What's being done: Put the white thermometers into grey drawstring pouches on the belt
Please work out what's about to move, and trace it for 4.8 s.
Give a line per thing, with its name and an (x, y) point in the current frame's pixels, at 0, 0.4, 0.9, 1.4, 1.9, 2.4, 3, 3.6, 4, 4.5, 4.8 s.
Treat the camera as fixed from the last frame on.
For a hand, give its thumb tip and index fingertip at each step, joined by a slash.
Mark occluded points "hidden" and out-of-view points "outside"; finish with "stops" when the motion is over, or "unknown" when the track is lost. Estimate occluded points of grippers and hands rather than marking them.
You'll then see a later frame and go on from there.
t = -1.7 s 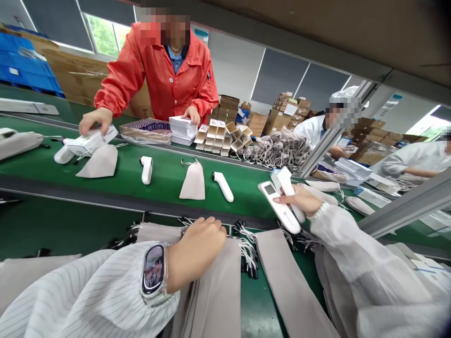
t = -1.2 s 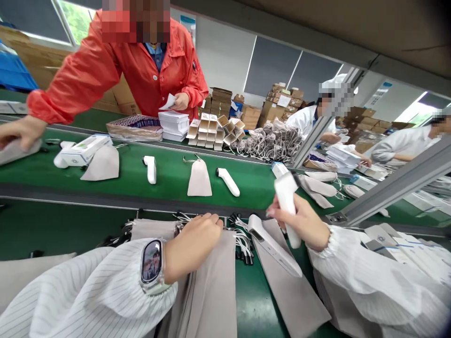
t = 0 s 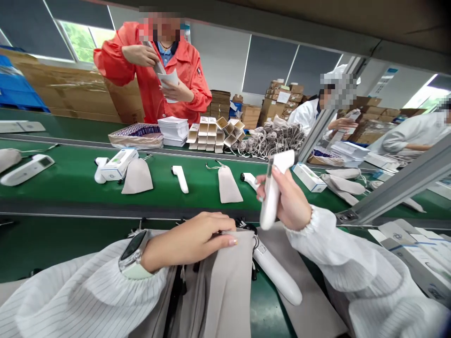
white thermometer: (250, 180) (250, 180) (250, 180) (250, 180) (288, 186) (290, 184) (264, 194) hidden hidden hidden hidden
white thermometer: (180, 178) (180, 178) (180, 178) (180, 178) (180, 178) (180, 178) (180, 178) (180, 178) (180, 178) (266, 177) (278, 206)
grey drawstring pouch: (231, 282) (225, 264) (198, 289) hidden hidden hidden hidden hidden hidden hidden hidden
grey drawstring pouch: hidden hidden hidden hidden (227, 280) (227, 280) (232, 275) (224, 262) (290, 171) (308, 186) (308, 186)
left hand: (237, 238)/(226, 248) (224, 203)/(224, 210) (227, 218)/(224, 227) (228, 263)/(221, 282) (208, 239)/(217, 242) (215, 236)/(216, 243) (240, 234)/(231, 244) (229, 225)/(230, 250) (233, 233)/(232, 229) (222, 236)/(223, 246) (234, 228)/(228, 241)
right hand: (267, 175)/(266, 170) (234, 189)/(231, 209) (232, 244)/(214, 205) (204, 266)/(199, 223) (287, 180)/(292, 171) (287, 193)/(295, 176) (273, 186)/(280, 165) (267, 226)/(250, 199) (289, 159)/(297, 152) (267, 175)/(270, 161) (292, 208)/(299, 196)

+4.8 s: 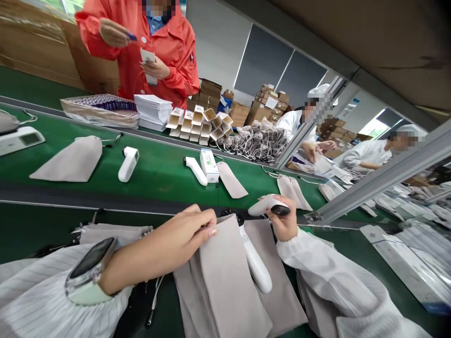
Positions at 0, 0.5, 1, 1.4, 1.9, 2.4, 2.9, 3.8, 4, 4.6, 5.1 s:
white thermometer: (196, 170) (196, 170) (196, 170) (196, 170) (196, 170) (229, 172) hidden hidden hidden hidden hidden
white thermometer: (128, 163) (128, 163) (128, 163) (128, 163) (128, 163) (128, 163) (128, 163) (128, 163) (128, 163) (240, 181) hidden
grey drawstring pouch: (229, 277) (227, 271) (197, 274) (209, 285) (262, 181) hidden hidden hidden hidden hidden hidden
grey drawstring pouch: hidden hidden hidden hidden (229, 279) (222, 280) (190, 271) (261, 179) (266, 185) hidden hidden
grey drawstring pouch: hidden hidden hidden hidden hidden hidden hidden (229, 276) (229, 276) (231, 270) (213, 247)
left hand: (213, 226)/(206, 240) (220, 230)/(220, 243) (209, 215)/(209, 221) (222, 234)/(224, 252) (200, 246)/(209, 241) (210, 250)/(201, 261) (207, 207)/(198, 218) (213, 242)/(212, 231) (207, 240)/(205, 244) (221, 230)/(209, 237) (207, 206)/(191, 229)
right hand: (272, 209)/(279, 198) (282, 197)/(295, 183) (227, 206)/(216, 229) (216, 298)/(202, 238) (255, 176)/(259, 165) (237, 163)/(240, 153) (209, 204)/(207, 226) (258, 171)/(267, 163) (233, 182)/(241, 171) (244, 175)/(244, 149) (247, 173)/(238, 170)

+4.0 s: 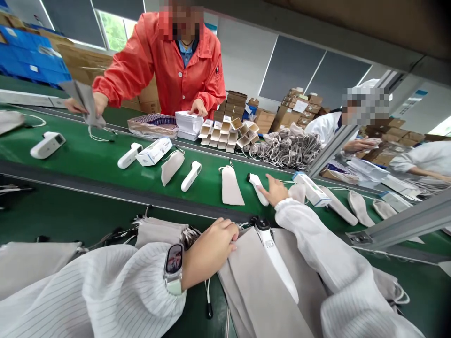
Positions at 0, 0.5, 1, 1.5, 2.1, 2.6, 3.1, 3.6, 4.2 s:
white thermometer: (258, 189) (272, 187) hidden hidden hidden hidden hidden hidden hidden
white thermometer: (191, 176) (191, 176) (191, 176) (191, 176) (242, 185) hidden (269, 201) hidden hidden
grey drawstring pouch: (259, 284) (266, 276) (255, 246) (295, 191) (352, 208) stops
grey drawstring pouch: hidden hidden hidden (265, 285) (239, 283) (238, 290) (245, 279) (287, 262) (293, 194)
left hand: (237, 244)/(235, 247) (254, 235)/(242, 240) (242, 209)/(227, 230) (251, 267)/(253, 257) (216, 238)/(216, 234) (219, 241)/(216, 245) (244, 222)/(235, 229) (241, 208)/(225, 234) (223, 249)/(229, 240)
right hand: (261, 189)/(269, 178) (277, 181)/(276, 156) (279, 180)/(269, 177) (289, 179)/(302, 170) (234, 180)/(240, 167) (267, 188)/(275, 166) (256, 194)/(246, 198) (261, 209)/(246, 197) (279, 202)/(283, 189)

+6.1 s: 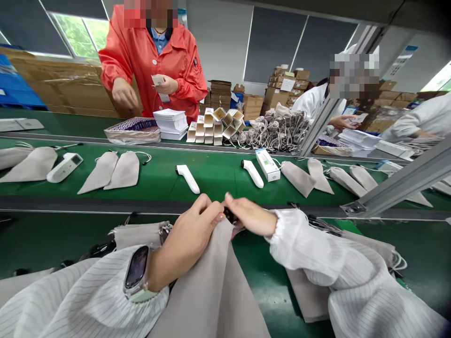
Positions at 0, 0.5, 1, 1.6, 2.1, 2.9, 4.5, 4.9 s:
white thermometer: (253, 173) (253, 173) (253, 173) (280, 157) (229, 164) (251, 208) hidden hidden
white thermometer: (188, 178) (188, 178) (188, 178) (188, 178) (188, 178) (188, 178) (188, 178) (287, 179)
grey drawstring pouch: (201, 282) (244, 253) (355, 174) (331, 179) (331, 179) (331, 179) hidden hidden
grey drawstring pouch: (137, 236) (139, 256) (141, 272) (213, 268) (203, 274) (201, 279) (350, 149) (392, 194)
stack of grey pouches: hidden hidden hidden hidden hidden hidden outside (132, 306)
left hand: (221, 213)/(222, 223) (206, 201)/(203, 223) (142, 244)/(155, 221) (196, 241)/(207, 224) (194, 229)/(198, 219) (180, 238)/(179, 246) unknown
right hand: (227, 191)/(220, 218) (237, 207)/(229, 193) (306, 164)/(322, 155) (278, 160)/(287, 149) (249, 171)/(260, 142) (261, 218)/(266, 207) (306, 161)/(315, 154) (279, 180)/(278, 168)

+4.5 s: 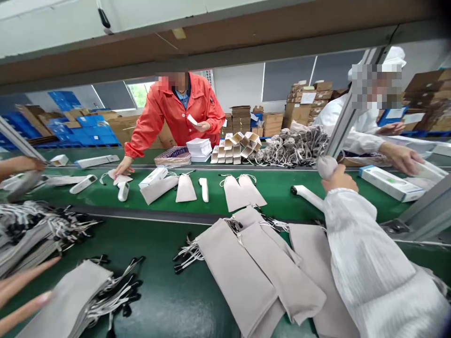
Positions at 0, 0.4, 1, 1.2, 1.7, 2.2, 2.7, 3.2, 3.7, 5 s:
white thermometer: (307, 196) (300, 193) (286, 196) (283, 197) (310, 190) hidden hidden hidden hidden hidden
white thermometer: (204, 189) (204, 189) (204, 189) (204, 189) (204, 189) (204, 189) (204, 189) (204, 189) hidden (239, 192)
grey drawstring pouch: (327, 169) (357, 204) (357, 204) (357, 204) (357, 204) (357, 204) (357, 204) (357, 204) hidden hidden
grey drawstring pouch: (236, 274) (236, 274) (242, 270) (243, 272) (261, 252) (249, 281) (277, 246) (290, 184) (344, 198) (344, 198)
grey drawstring pouch: hidden hidden hidden hidden hidden hidden (241, 274) (241, 274) (237, 273) (230, 267)
stack of grey pouches: (70, 300) (169, 290) (185, 291) stops
right hand: (320, 176)/(330, 169) (297, 195)/(296, 183) (284, 162)/(287, 166) (284, 160)/(275, 165) (369, 150)/(329, 145) (251, 188)/(251, 211) (250, 217)/(240, 192) (291, 187)/(300, 175) unknown

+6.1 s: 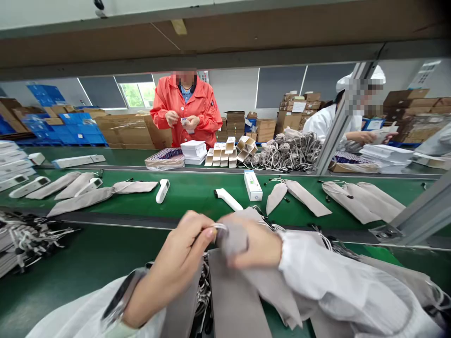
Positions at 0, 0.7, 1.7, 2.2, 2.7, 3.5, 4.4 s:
white thermometer: (228, 199) (228, 199) (258, 196) (247, 202) (231, 214) (281, 196) (274, 206)
grey drawstring pouch: (257, 263) (294, 197) (303, 199) (303, 199) (303, 199) hidden hidden
grey drawstring pouch: (285, 276) (285, 276) (268, 282) (260, 312) (267, 315) (280, 293) (260, 299)
left hand: (212, 232)/(212, 235) (245, 250)/(242, 226) (260, 234)/(266, 232) (262, 257)/(267, 259) (258, 258)/(262, 260) (267, 234)/(260, 242) (269, 229)/(260, 244)

